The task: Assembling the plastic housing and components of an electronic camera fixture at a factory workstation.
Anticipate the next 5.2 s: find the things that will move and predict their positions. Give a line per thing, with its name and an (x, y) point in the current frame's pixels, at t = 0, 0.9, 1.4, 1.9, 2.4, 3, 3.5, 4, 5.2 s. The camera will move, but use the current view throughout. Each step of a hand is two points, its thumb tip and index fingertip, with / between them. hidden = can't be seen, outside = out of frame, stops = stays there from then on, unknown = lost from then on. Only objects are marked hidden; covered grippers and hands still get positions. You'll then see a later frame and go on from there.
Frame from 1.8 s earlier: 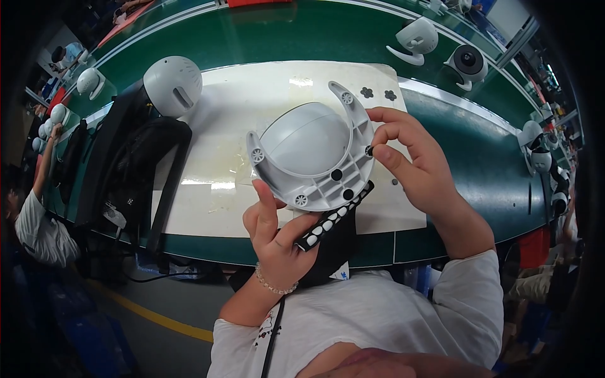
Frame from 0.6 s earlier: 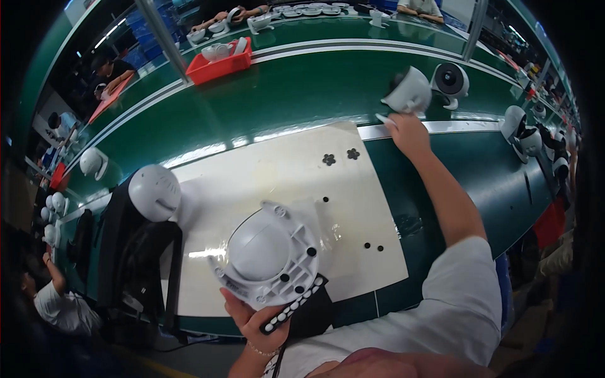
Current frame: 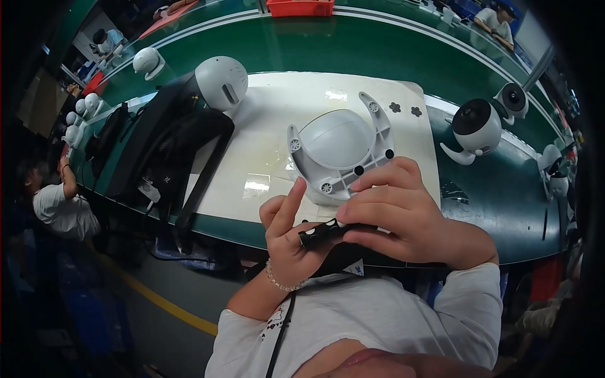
white dome camera with crescent base: (340, 146) (340, 146) (340, 146) (340, 146) (331, 149) (325, 151) (319, 153) (326, 148) (358, 110)
black sheet of adhesive rubber pads: (340, 242) (344, 240) (344, 246) (342, 238) (344, 237) (337, 241) (345, 239) (347, 237) (331, 228)
left hand: (344, 236)/(326, 220) (333, 235)/(333, 222) (334, 237)/(335, 225) (333, 227)/(330, 218) (339, 223)/(333, 211) (335, 218)/(331, 212) (346, 220)/(335, 207) (346, 216)/(335, 208) (322, 220)/(305, 215)
right hand: (358, 238)/(351, 215) (361, 255)/(362, 258) (360, 244)/(366, 223) (366, 236)/(371, 216) (346, 190)/(327, 142) (333, 223)/(315, 206) (310, 147)/(299, 95) (370, 116)/(369, 99) (402, 65)/(390, 74)

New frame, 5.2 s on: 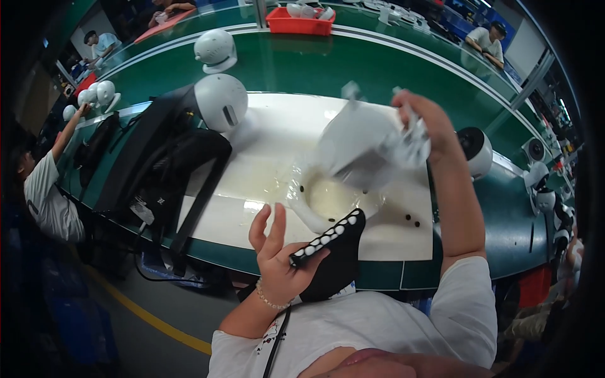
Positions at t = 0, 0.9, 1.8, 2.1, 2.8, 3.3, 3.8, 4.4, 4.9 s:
white dome camera with crescent base: (367, 144) (500, 132) stops
white dome camera with crescent base: (475, 153) (476, 158) (342, 181) (351, 177) stops
black sheet of adhesive rubber pads: (333, 255) (321, 251) (339, 270) (338, 264) (345, 267) (345, 266) (344, 265) stops
left hand: (323, 247)/(308, 243) (312, 245)/(295, 245) (326, 276)/(322, 259) (327, 265)/(321, 248) (339, 264)/(325, 262) (338, 265)/(325, 260) (335, 264)/(322, 259) (338, 262)/(325, 257) (341, 262)/(326, 257)
right hand: (407, 97)/(394, 105) (452, 196)/(456, 181) (363, 123)/(354, 128) (383, 240)/(399, 207) (387, 252)/(393, 251) (382, 255)/(397, 230) (419, 204)/(424, 190) (384, 260)/(388, 253) (379, 270)/(379, 271)

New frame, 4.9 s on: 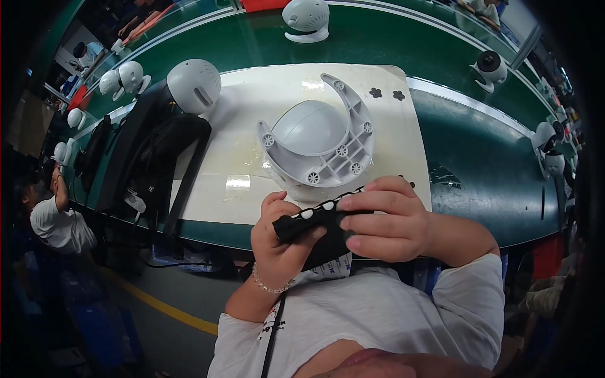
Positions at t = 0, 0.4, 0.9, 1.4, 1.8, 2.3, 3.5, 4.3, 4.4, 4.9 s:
white dome camera with crescent base: (306, 17) (306, 17) (306, 17) (306, 17) (306, 17) (306, 17) (306, 17) (306, 17) (306, 17) (441, 43)
black sheet of adhesive rubber pads: (323, 232) (329, 231) (331, 223) (335, 223) (334, 221) (334, 226) (332, 227) (323, 227) (320, 233) (323, 228)
left hand: (324, 232)/(307, 226) (324, 234)/(304, 229) (324, 223)/(307, 210) (324, 211)/(317, 200) (320, 212)/(314, 200) (321, 211)/(314, 200) (328, 207)/(317, 196) (320, 207)/(303, 196) (316, 211)/(297, 201) (316, 212)/(304, 200)
right hand: (361, 238)/(355, 238) (364, 205)/(378, 202) (371, 173)/(386, 116) (372, 176)/(383, 133) (377, 181)/(378, 143) (361, 156)/(359, 98) (336, 191)/(332, 183) (410, 67)/(407, 60) (410, 64)/(412, 58) (425, 73)/(431, 67)

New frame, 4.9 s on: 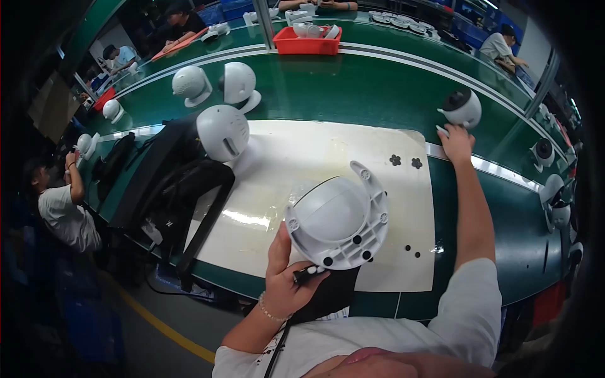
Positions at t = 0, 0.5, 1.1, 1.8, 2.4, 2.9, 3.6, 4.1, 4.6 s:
white dome camera with crescent base: (336, 217) (333, 218) (333, 218) (333, 218) (333, 218) (333, 226) (336, 221) (335, 221) (319, 233)
white dome camera with crescent base: (461, 111) (493, 177) stops
black sheet of adhesive rubber pads: (329, 288) (327, 294) (332, 299) (333, 311) (350, 312) (337, 294) (345, 288) (344, 292) (341, 293)
left hand: (325, 272)/(315, 261) (319, 283)/(306, 276) (323, 298)/(315, 284) (341, 305)/(340, 297) (342, 312)/(344, 299) (330, 287)/(320, 277) (337, 280)/(329, 273) stops
right hand: (442, 134)/(449, 127) (409, 185)/(400, 173) (366, 305)/(375, 282) (350, 318)/(350, 316) (361, 316)/(350, 306) (393, 232)/(411, 183) (387, 190)/(406, 136) (385, 197)/(398, 157) (313, 224)/(311, 218)

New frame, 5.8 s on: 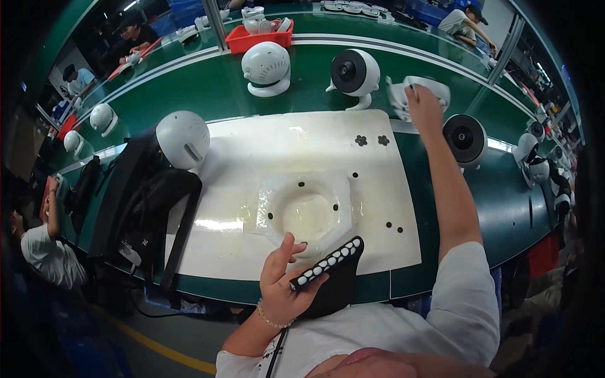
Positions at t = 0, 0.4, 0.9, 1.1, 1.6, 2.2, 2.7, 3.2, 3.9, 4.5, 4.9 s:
white dome camera with crescent base: (423, 97) (460, 126) stops
white dome camera with crescent base: (354, 75) (362, 75) (357, 81) (339, 120) (297, 208) (297, 208) (297, 208) (297, 208) (300, 209) stops
black sheet of adhesive rubber pads: (331, 277) (328, 275) (328, 276) (327, 277) (322, 283) (320, 287) (319, 287) (322, 287) (319, 282) (323, 280) (324, 279)
left hand: (322, 275)/(311, 267) (318, 276)/(309, 263) (319, 271)/(310, 257) (319, 274)/(310, 260) (313, 281)/(302, 265) (311, 284)/(298, 281) (312, 282)/(299, 282) (313, 283)/(304, 279) (306, 271)/(308, 255) stops
right hand: (407, 91)/(408, 97) (379, 105)/(374, 103) (369, 78)/(370, 76) (379, 82)/(367, 93) (364, 216)/(359, 184) (355, 270)/(352, 256) (350, 272)/(352, 268) (348, 304)/(347, 311) (335, 263)/(318, 252) (332, 235)/(327, 179) (346, 242)/(325, 239)

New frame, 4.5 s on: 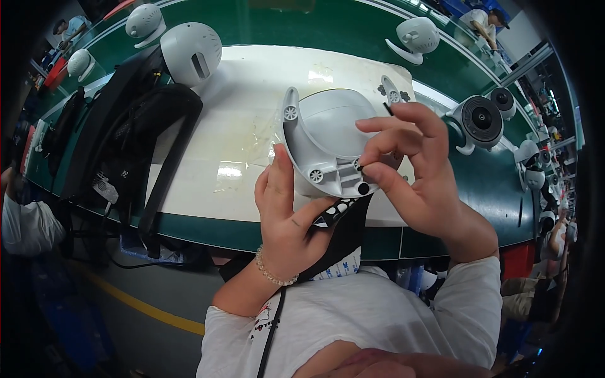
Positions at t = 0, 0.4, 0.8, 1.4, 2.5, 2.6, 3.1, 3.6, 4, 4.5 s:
white dome camera with crescent base: (479, 123) (479, 123) (479, 123) (479, 123) (501, 140) (503, 154) stops
white dome camera with crescent base: (417, 38) (417, 38) (417, 38) (417, 38) (469, 105) (477, 116) (492, 129) stops
black sheet of adhesive rubber pads: (344, 230) (345, 229) (343, 232) (341, 232) (334, 234) (335, 234) (339, 252) (335, 256) (341, 243) (333, 238)
left hand: (321, 216)/(333, 194) (318, 218)/(334, 195) (329, 211)/(326, 199) (331, 213)/(326, 198) (319, 213)/(310, 198) (318, 217)/(306, 205) (337, 235)/(325, 228) (332, 237)/(326, 232) (334, 240)/(323, 233) (327, 234)/(311, 229)
right hand: (376, 173)/(394, 103) (387, 185)/(379, 173) (404, 160)/(406, 152) (400, 188)/(402, 153) (447, 135)/(447, 130) (454, 144)/(454, 140) (362, 241)/(363, 226) (361, 262)/(374, 262) (360, 251)/(390, 253) (366, 259)/(376, 260)

